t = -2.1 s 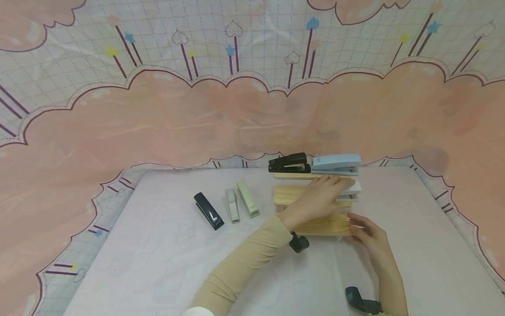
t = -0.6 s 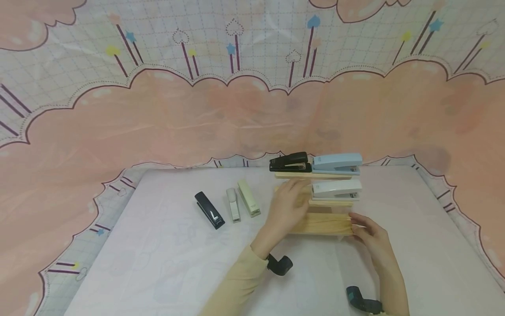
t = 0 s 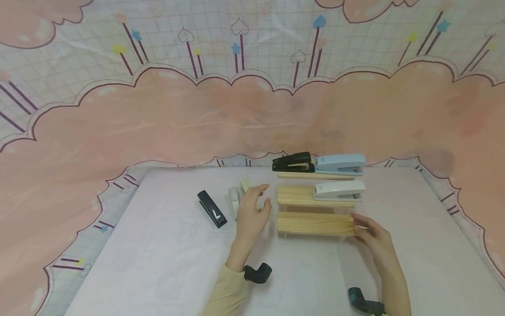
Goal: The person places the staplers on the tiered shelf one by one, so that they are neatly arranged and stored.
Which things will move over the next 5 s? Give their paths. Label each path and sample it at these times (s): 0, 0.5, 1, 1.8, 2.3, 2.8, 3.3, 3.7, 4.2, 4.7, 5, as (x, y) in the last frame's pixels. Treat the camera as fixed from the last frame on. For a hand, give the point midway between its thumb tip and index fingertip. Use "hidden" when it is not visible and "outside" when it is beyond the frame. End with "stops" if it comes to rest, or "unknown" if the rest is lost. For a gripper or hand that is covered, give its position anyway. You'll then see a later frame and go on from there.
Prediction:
large black stapler: (212, 209) (212, 209) (212, 209) (212, 209) (211, 207) (212, 207) (211, 206) (210, 205) (213, 203) (220, 201) (226, 200)
left hand: (264, 192) (234, 195) (210, 198) (204, 202) (206, 203) (207, 205) (207, 205) (206, 204) (209, 202) (216, 199) (221, 199)

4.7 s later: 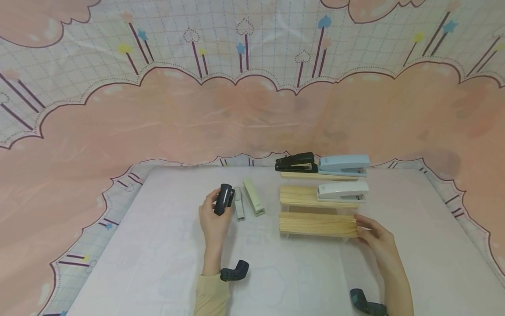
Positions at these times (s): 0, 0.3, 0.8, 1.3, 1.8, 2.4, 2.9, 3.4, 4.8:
large black stapler: (223, 200) (230, 199) (240, 199) (250, 199) (267, 193) (280, 192) (287, 190) (294, 189) (294, 188)
left hand: (219, 198) (224, 198) (235, 198) (244, 198) (260, 191) (274, 188) (282, 186) (290, 185) (287, 183)

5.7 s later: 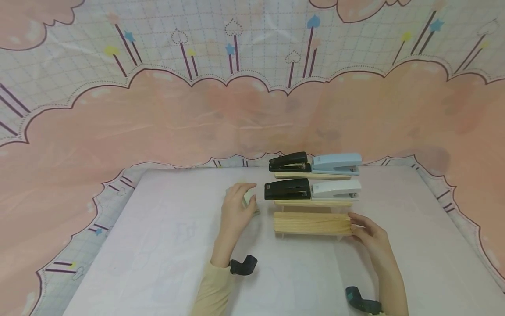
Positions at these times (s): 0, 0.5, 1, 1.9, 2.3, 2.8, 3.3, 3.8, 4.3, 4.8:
small grey stapler: (232, 203) (232, 203) (232, 203) (232, 201) (232, 200) (230, 200) (229, 203) (230, 205) (234, 208) (243, 215)
left hand: (250, 191) (233, 196) (228, 200) (228, 198) (227, 198) (225, 199) (223, 201) (225, 203) (228, 206) (237, 213)

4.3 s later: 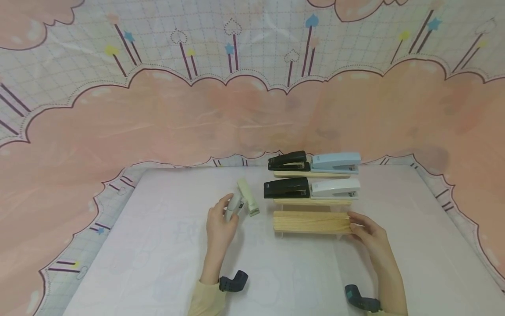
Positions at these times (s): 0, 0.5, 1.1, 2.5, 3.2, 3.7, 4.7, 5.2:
small grey stapler: (234, 207) (243, 214) (259, 219) (304, 216) (327, 217) (337, 218) stops
left hand: (228, 205) (237, 212) (254, 218) (298, 213) (321, 213) (333, 214) stops

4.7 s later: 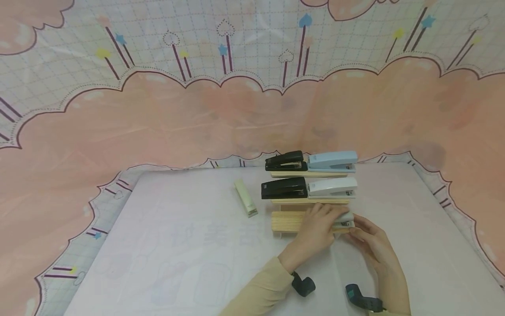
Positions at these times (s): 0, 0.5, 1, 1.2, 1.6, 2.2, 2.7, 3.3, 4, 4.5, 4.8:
left hand: (334, 218) (331, 215) (318, 214) (310, 213) (295, 214) (270, 214) (250, 206) (238, 197) (240, 192) stops

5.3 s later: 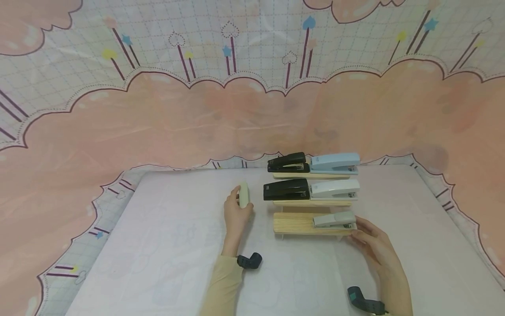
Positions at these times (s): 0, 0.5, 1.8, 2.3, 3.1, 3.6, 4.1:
pale green stapler: (244, 196) (243, 200) (248, 218) (252, 222) (271, 219) (287, 219) (293, 219)
left hand: (239, 195) (239, 200) (244, 216) (247, 221) (264, 218) (280, 217) (289, 216)

